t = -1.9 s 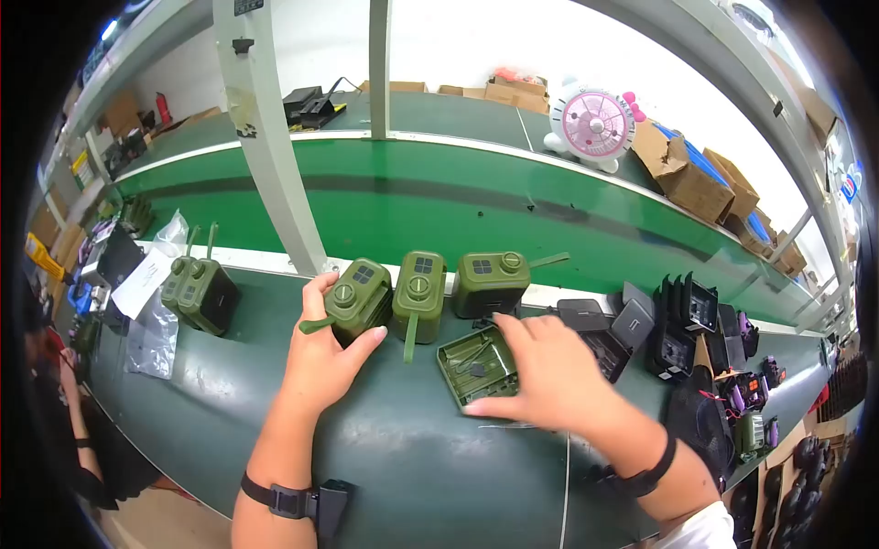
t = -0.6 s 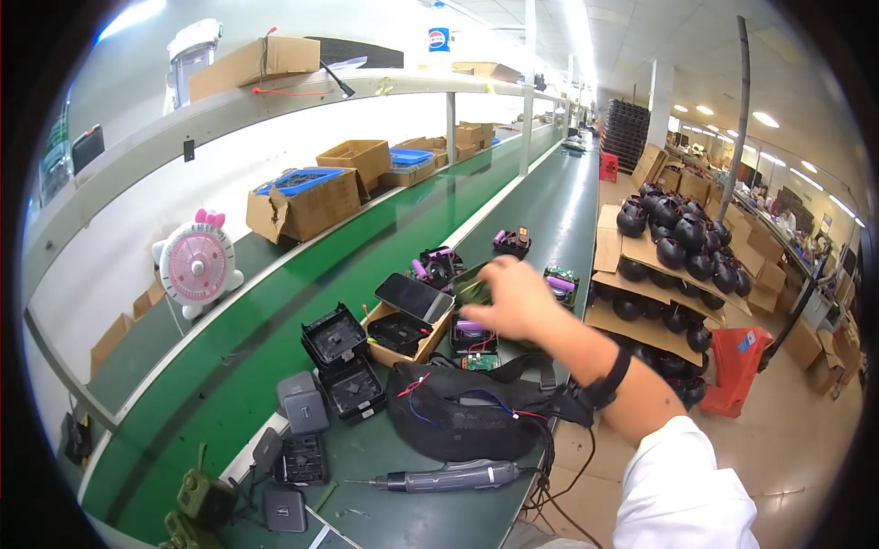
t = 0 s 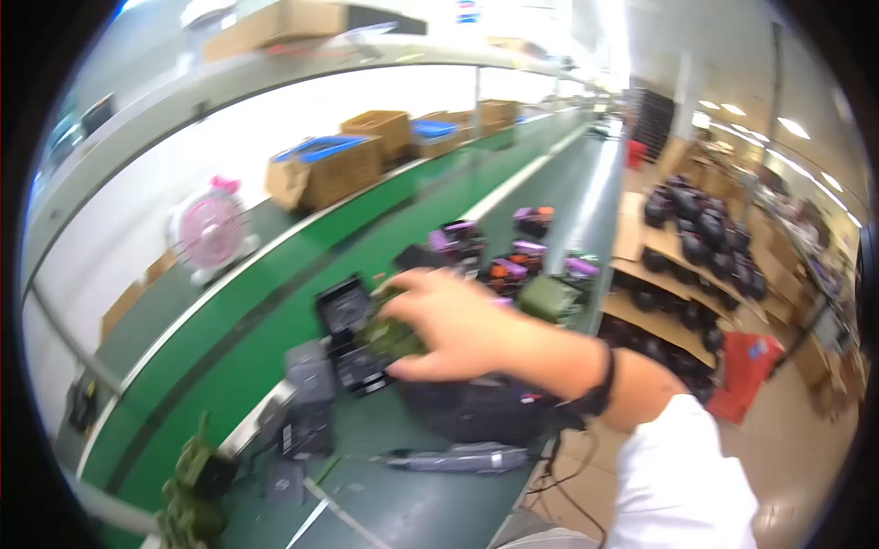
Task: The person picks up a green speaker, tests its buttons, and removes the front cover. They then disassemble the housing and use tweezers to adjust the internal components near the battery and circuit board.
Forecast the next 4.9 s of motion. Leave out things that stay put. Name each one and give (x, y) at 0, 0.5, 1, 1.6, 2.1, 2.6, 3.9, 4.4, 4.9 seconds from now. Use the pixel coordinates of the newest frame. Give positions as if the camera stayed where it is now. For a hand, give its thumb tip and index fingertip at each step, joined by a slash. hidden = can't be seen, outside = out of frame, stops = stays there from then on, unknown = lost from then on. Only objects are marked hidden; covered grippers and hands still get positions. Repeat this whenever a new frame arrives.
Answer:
green portable speaker with strap: (176, 533) (176, 533) (176, 533) (176, 533) (176, 533) (176, 533) (173, 537) outside outside
empty green housing shell: (390, 332) hidden hidden (337, 366) (320, 384) (379, 410) (382, 419) stops

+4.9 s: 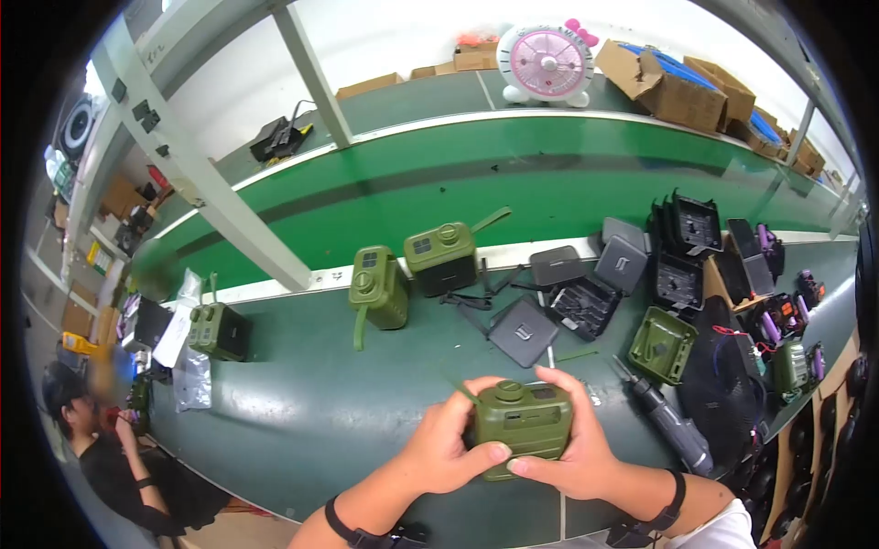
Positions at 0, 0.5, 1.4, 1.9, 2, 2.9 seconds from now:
green portable speaker with strap: (522, 427) (555, 456) (526, 421) (525, 428) stops
left hand: (513, 449)/(501, 382) (528, 513)/(522, 398) (519, 455)/(493, 404) (521, 460)/(500, 415) (521, 461)/(502, 417) (526, 473)/(520, 426)
right hand: (512, 468)/(540, 370) (605, 447)/(512, 407) (534, 457)/(534, 393) (524, 464)/(521, 405) (522, 466)/(519, 408) (516, 483)/(518, 409)

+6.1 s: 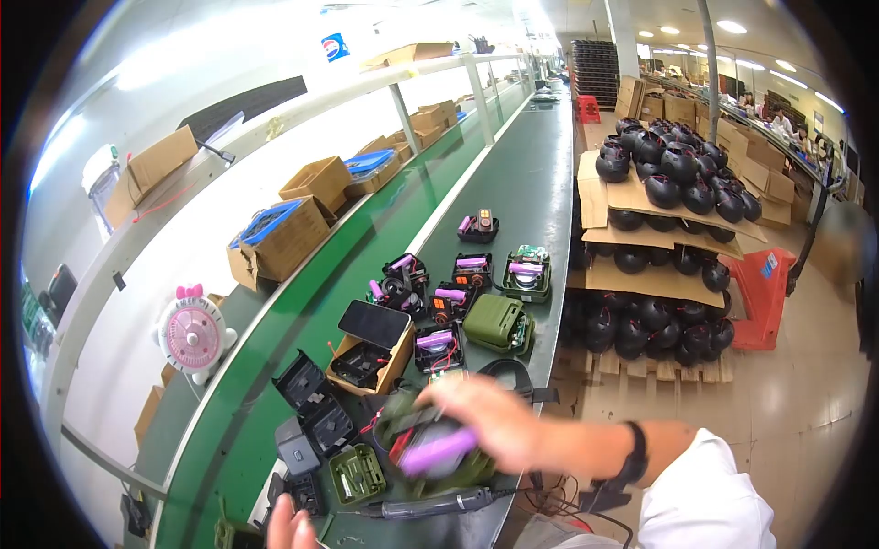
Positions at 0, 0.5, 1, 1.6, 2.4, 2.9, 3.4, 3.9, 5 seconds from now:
green housing half with purple battery: (433, 446) (517, 295) (545, 236) (466, 318) hidden hidden hidden hidden hidden

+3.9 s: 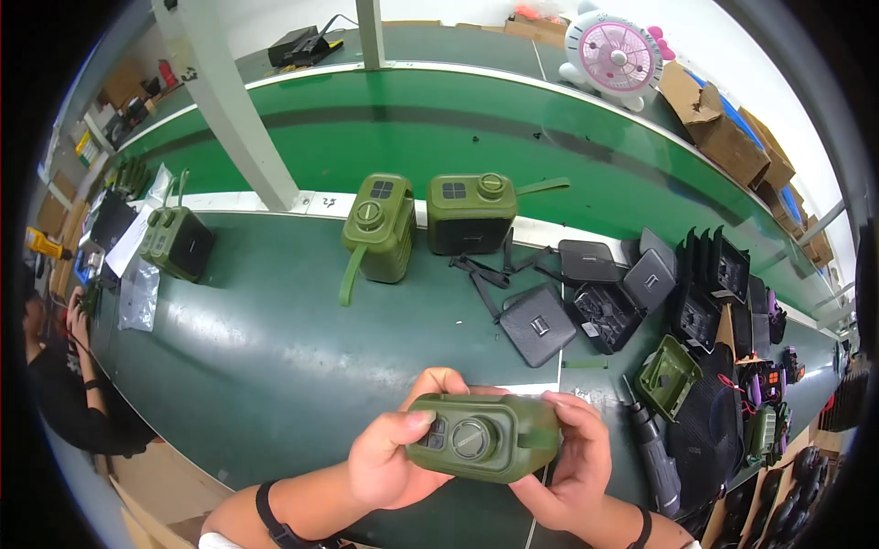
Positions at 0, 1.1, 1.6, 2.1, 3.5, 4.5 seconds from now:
green portable speaker with strap: (481, 436) (510, 481) (511, 479) (515, 490) (531, 475) (529, 475)
left hand: (423, 411)/(466, 396) (477, 476)/(492, 432) (485, 474)/(494, 431) (484, 483)/(496, 435) (518, 529)/(522, 470) (516, 531)/(517, 471)
right hand: (505, 471)/(557, 407) (485, 493)/(538, 434) (481, 494)/(525, 441) (482, 499)/(523, 446) (536, 515)/(551, 419) (532, 516)/(551, 419)

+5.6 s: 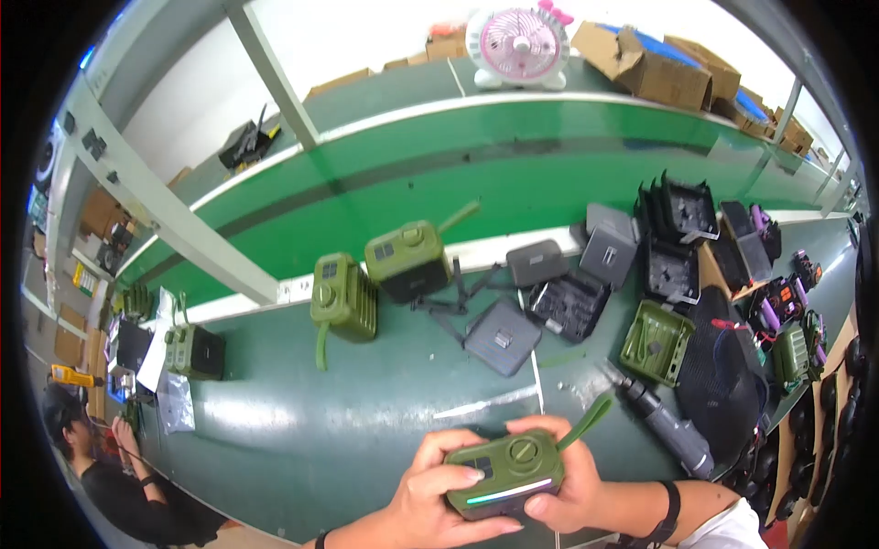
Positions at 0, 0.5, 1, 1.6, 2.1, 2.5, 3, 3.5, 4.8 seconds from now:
green portable speaker with strap: (504, 475) (507, 463) (516, 444) (507, 450) (504, 450) (499, 464) (500, 471) (495, 466) (527, 506)
left hand: (513, 521)/(467, 471) (512, 521)/(486, 469) (511, 514)/(473, 454) (513, 515)/(467, 464) (513, 517)/(467, 466) (511, 517)/(464, 463) (512, 516)/(466, 458) (507, 523)/(444, 438) (527, 532)/(511, 465)
right hand: (513, 508)/(518, 422) (511, 503)/(514, 427) (506, 496)/(511, 430) (509, 492)/(511, 429) (509, 494)/(509, 429) (504, 495)/(514, 428) (509, 501)/(513, 423) (508, 492)/(527, 407) (568, 517)/(555, 450)

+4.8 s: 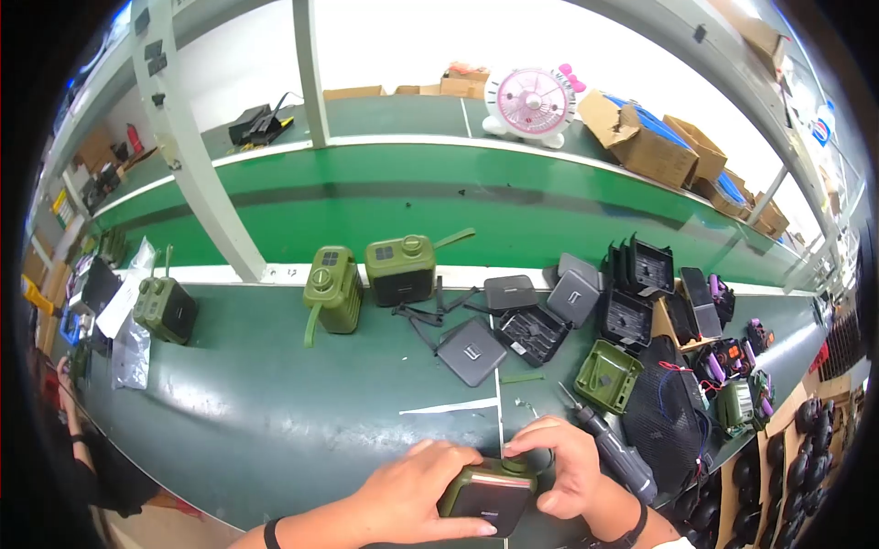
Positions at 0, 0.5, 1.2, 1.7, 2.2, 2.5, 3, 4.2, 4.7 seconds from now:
green portable speaker with strap: (490, 497) (463, 500) (463, 494) (473, 488) (475, 487) (478, 488) (477, 488) (481, 493) (480, 495)
metal tweezers: (450, 406) (435, 408) (394, 458) (400, 486) (441, 524) (443, 518) (449, 516) (440, 529) (447, 528)
left hand: (485, 528)/(475, 460) (406, 410)/(396, 407) (400, 464)/(400, 431) (385, 493)/(378, 486) (439, 529)/(430, 530) (435, 525)/(435, 522) (435, 525)/(438, 522) (429, 536)/(426, 536) (439, 530)/(435, 530)
right hand: (532, 502)/(520, 443) outside/(467, 483) (462, 527)/(453, 480) (474, 521)/(456, 475) (469, 522)/(452, 480) (474, 523)/(457, 481) (467, 521)/(457, 484) (466, 530)/(462, 457) (464, 532)/(458, 462)

